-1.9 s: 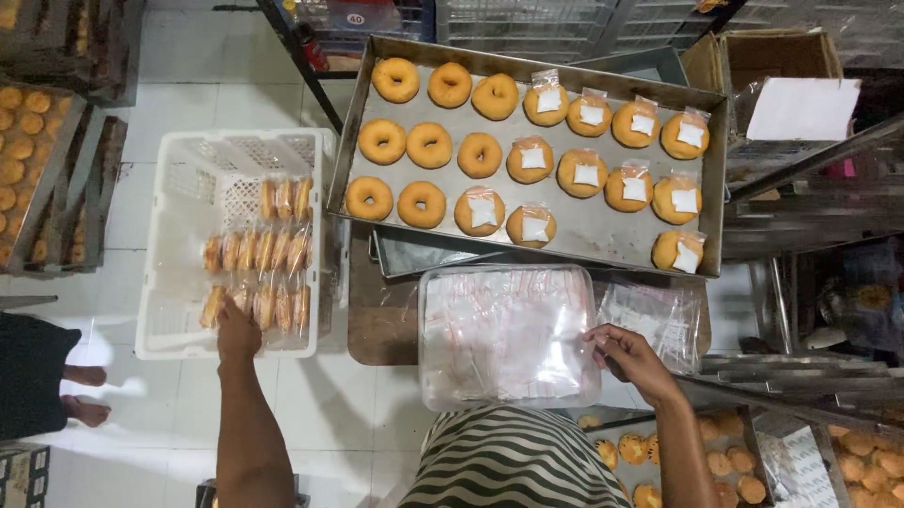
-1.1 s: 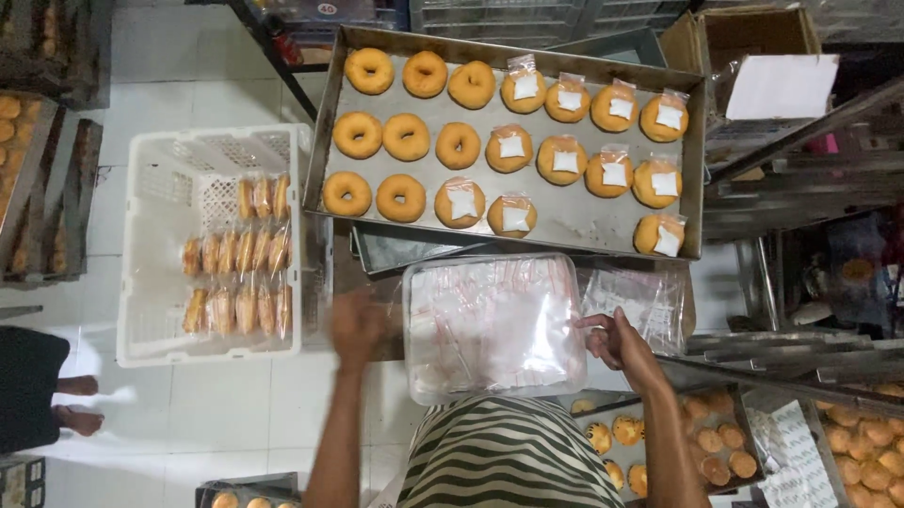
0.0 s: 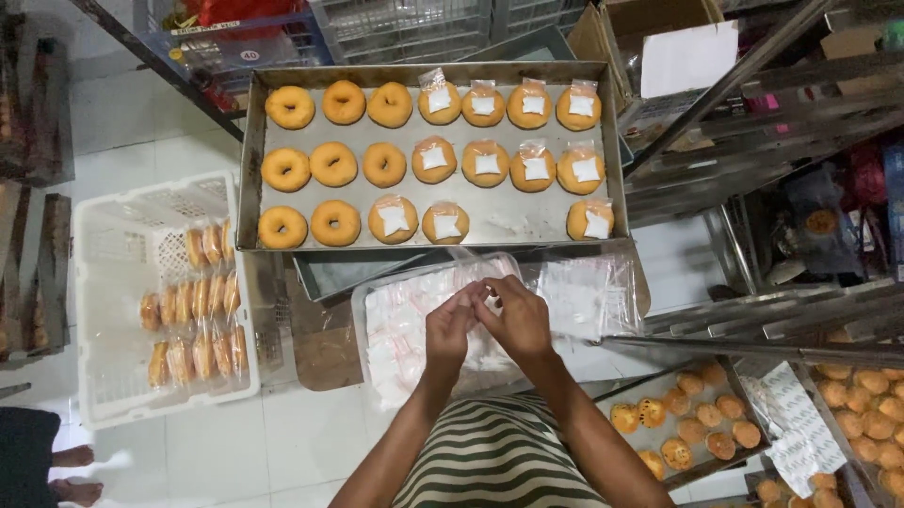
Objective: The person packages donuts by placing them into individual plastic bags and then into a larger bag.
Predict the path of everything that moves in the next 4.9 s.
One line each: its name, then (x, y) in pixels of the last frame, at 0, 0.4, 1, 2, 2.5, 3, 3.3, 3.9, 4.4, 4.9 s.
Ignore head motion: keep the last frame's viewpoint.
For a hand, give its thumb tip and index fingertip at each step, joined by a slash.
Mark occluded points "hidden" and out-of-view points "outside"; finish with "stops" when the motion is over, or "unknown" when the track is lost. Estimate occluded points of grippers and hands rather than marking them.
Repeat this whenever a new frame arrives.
donut with sugar packet: (590, 220) (590, 220) (590, 220) (590, 220) (589, 220) (585, 221) (583, 203) (524, 235) (450, 319) (458, 319)
clear plastic bag: (477, 275) (489, 318) (482, 302) (494, 326) (493, 329) (493, 325) (490, 322) (472, 320) (448, 298) (452, 302)
left hand: (465, 298)/(476, 283) (472, 308)/(479, 300) (438, 267)/(465, 268) (473, 296)/(471, 293) (469, 306)/(468, 303) (464, 306)/(463, 303) (451, 307)/(451, 303) (424, 303)/(420, 299) (421, 300)/(413, 271) (434, 295)/(438, 285)
right hand: (474, 302)/(483, 286) (495, 283)/(498, 254) (493, 288)/(492, 285) (596, 205)/(598, 190) (597, 212)/(599, 207) (590, 224)/(595, 204) (596, 202)/(593, 190) (531, 240)/(527, 212) (470, 314)/(453, 299) (468, 312)/(457, 306)

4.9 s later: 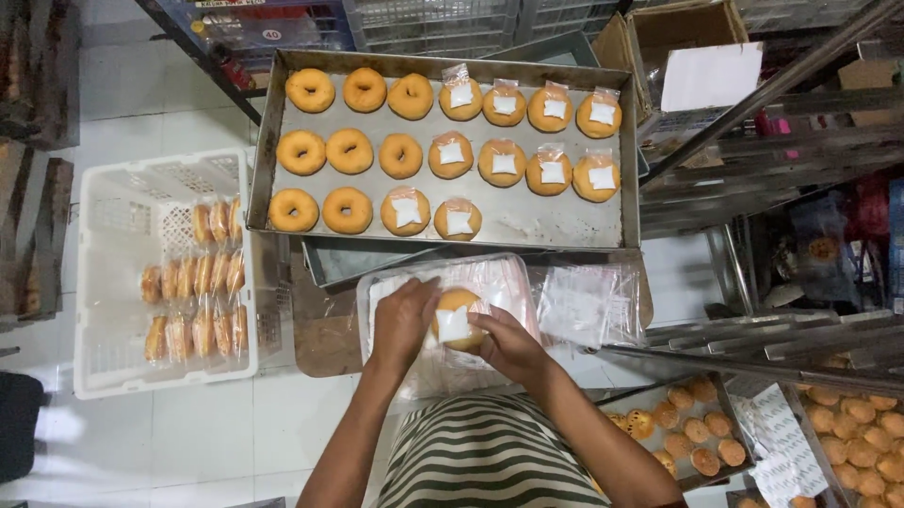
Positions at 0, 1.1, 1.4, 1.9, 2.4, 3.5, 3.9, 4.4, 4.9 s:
donut with sugar packet: (459, 320) (464, 318) (453, 309) (444, 302) (457, 302) (467, 290) (460, 287) (462, 293) (458, 311)
clear plastic bag: (455, 303) (461, 308) (452, 305) (442, 302) (454, 306) (463, 278) (458, 267) (462, 275) (461, 289)
left hand: (437, 295)/(441, 285) (454, 311)/(459, 293) (464, 318)/(470, 307) (474, 323)/(482, 320) (439, 293)/(450, 277) (444, 296)/(427, 230) (430, 267)/(446, 245) (402, 259)/(418, 227) (400, 259)/(435, 225)
right hand: (470, 315)/(458, 307) (471, 320)/(478, 334) (463, 314)/(470, 332) (460, 340)/(459, 316) (456, 355)/(452, 317) (474, 279)/(468, 282) (485, 261)/(472, 233) (503, 240)/(473, 254) (485, 248)/(484, 241)

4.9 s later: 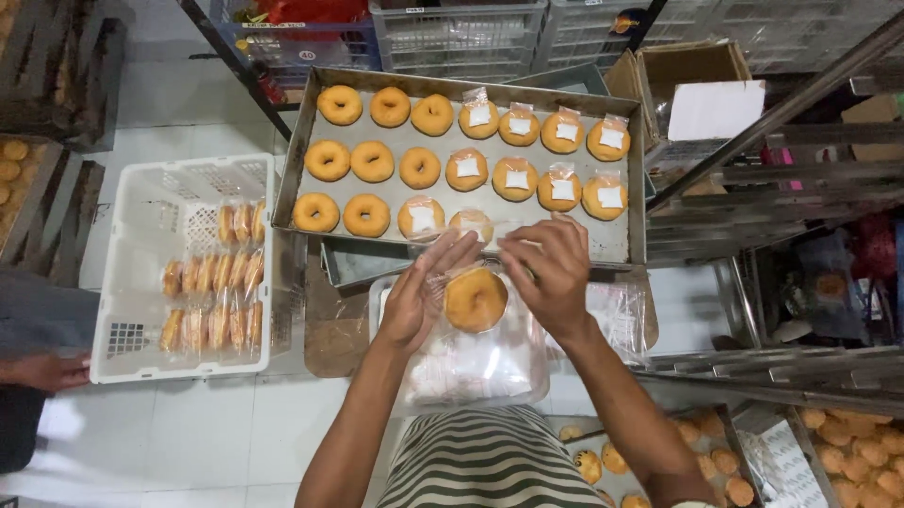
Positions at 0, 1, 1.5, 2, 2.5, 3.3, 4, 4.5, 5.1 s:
donut with sugar packet: (475, 299) (466, 305) (473, 292) (492, 297) (496, 296) (484, 328) (406, 323) (213, 264) (230, 252)
clear plastic bag: (475, 289) (466, 297) (473, 285) (492, 293) (496, 294) (483, 324) (406, 321) (213, 262) (230, 251)
left hand: (419, 258)/(453, 229) (409, 260)/(437, 234) (398, 249)/(431, 220) (437, 285)/(452, 269) (424, 287)/(433, 306) (462, 350)/(475, 321) (406, 347)/(411, 308) (223, 277)/(205, 271) (239, 276)/(212, 261)
right hand: (499, 250)/(499, 244) (601, 175)/(589, 183) (508, 264)/(505, 287) (529, 260)/(508, 249) (533, 255)/(542, 275) (510, 288)/(522, 307) (489, 284)/(492, 301) (524, 302)/(522, 319) (564, 346)/(550, 357)

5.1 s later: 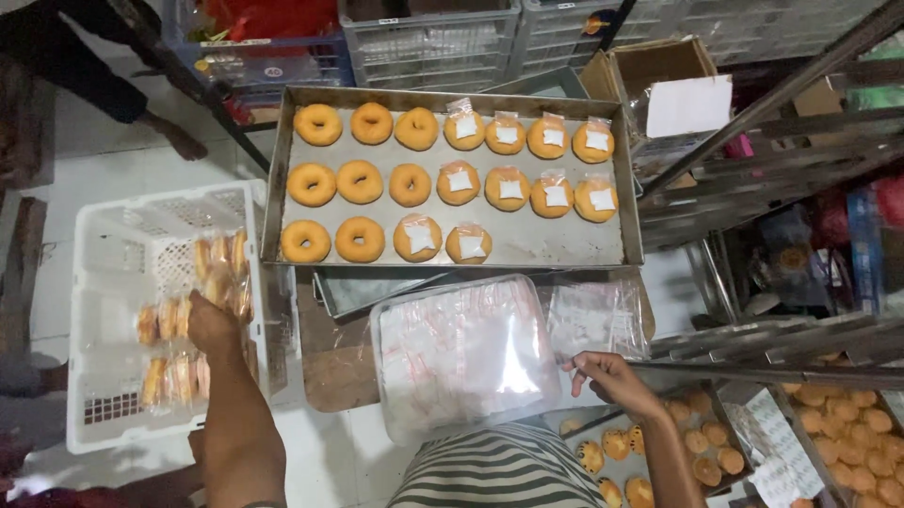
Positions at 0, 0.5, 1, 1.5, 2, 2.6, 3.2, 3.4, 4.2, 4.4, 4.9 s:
donut with sugar packet: (216, 286) (241, 286) (258, 305) stops
clear plastic bag: (216, 285) (241, 286) (258, 305) stops
left hand: (226, 309)/(196, 297) (250, 318)/(232, 286) (422, 335)/(424, 332) (484, 328)/(472, 330) (493, 337)/(493, 333) (462, 310)/(456, 302) (489, 359)/(488, 362) (476, 346)/(475, 370) (488, 356)/(494, 366) (488, 349)/(493, 347) (489, 372)/(491, 370)
right hand: (579, 359)/(564, 370) (595, 370)/(581, 383) (620, 404)/(627, 389) (624, 387)/(629, 380) (621, 357)/(620, 341) (510, 325)/(501, 317) (530, 322)/(523, 319) (568, 310)/(556, 310) (521, 342)/(522, 348) (510, 347)/(512, 351) (480, 234)/(478, 218)

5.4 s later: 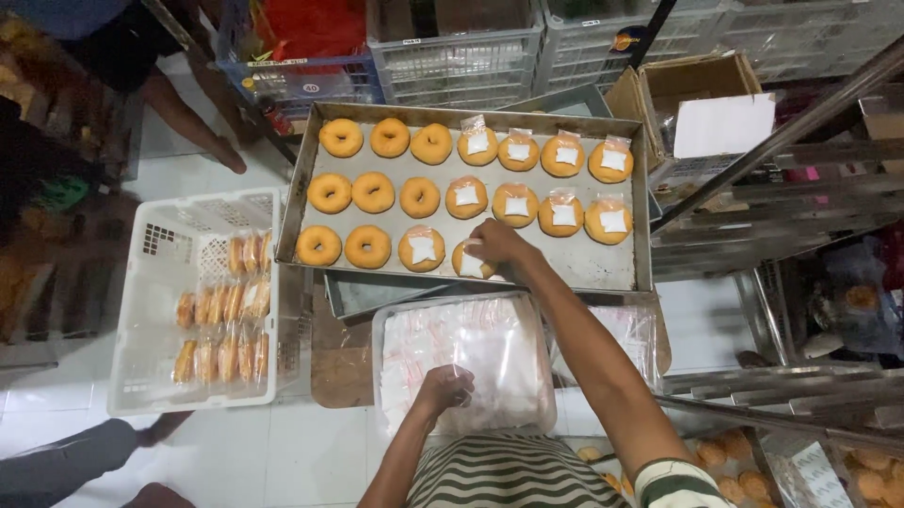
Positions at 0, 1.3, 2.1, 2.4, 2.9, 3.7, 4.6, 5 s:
donut with sugar packet: (475, 260) (453, 364) (469, 352) (473, 350) (473, 339) (487, 339) (515, 341) (524, 337)
clear plastic bag: (487, 361) (453, 344) (465, 336) (467, 333) (470, 330) (486, 336) (509, 345) (518, 345)
left hand: (468, 383)/(472, 380) (428, 340)/(419, 307) (451, 337)/(456, 320) (464, 341)/(468, 324) (470, 343)/(482, 323) (514, 364)/(518, 345) (501, 332)/(517, 324) (511, 312)/(529, 316)
right hand: (472, 252)/(476, 245) (470, 353)/(461, 344) (477, 350)/(468, 340) (475, 345)/(469, 345) (480, 345)/(475, 343) (492, 353)/(496, 365) (507, 357)/(528, 336) (556, 370)/(565, 305)

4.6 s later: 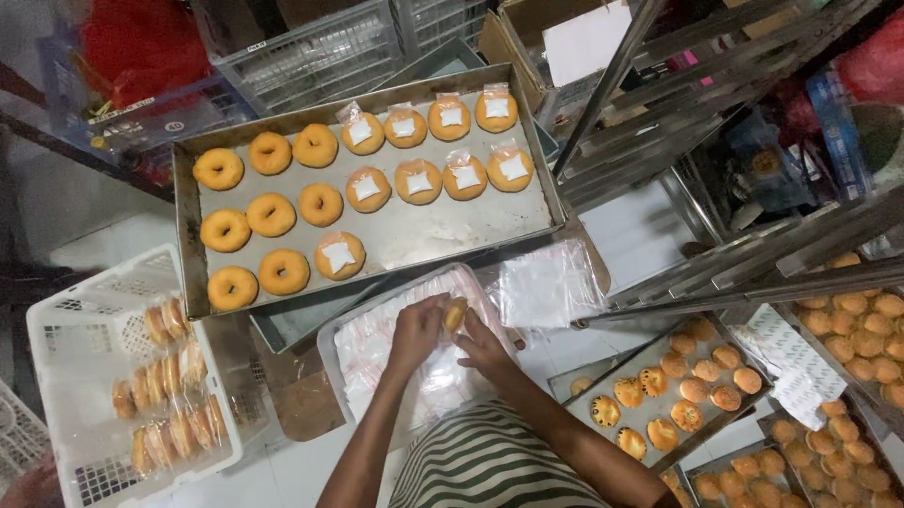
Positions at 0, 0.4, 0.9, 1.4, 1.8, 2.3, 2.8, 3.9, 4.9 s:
donut with sugar packet: (453, 316) (447, 311) (452, 316) (452, 300) (445, 302) (454, 314) (453, 319) (437, 335) (442, 334)
clear plastic bag: (451, 322) (446, 321) (449, 304) (452, 284) (444, 292) (452, 301) (451, 306) (437, 325) (440, 330)
left hand: (437, 313)/(451, 299) (429, 292)/(450, 289) (373, 229)/(412, 217) (430, 295)/(445, 288) (393, 284)/(430, 279) (395, 294)/(434, 264) (405, 291)/(434, 260) (372, 304)/(398, 268) (378, 340)/(397, 321)
right hand: (451, 334)/(469, 307) (494, 330)/(482, 267) (462, 325)/(458, 293) (470, 291)/(468, 261) (487, 274)/(459, 267) (489, 262)/(477, 286) (471, 270)/(467, 263) (478, 307)/(452, 272) (485, 290)/(461, 277)

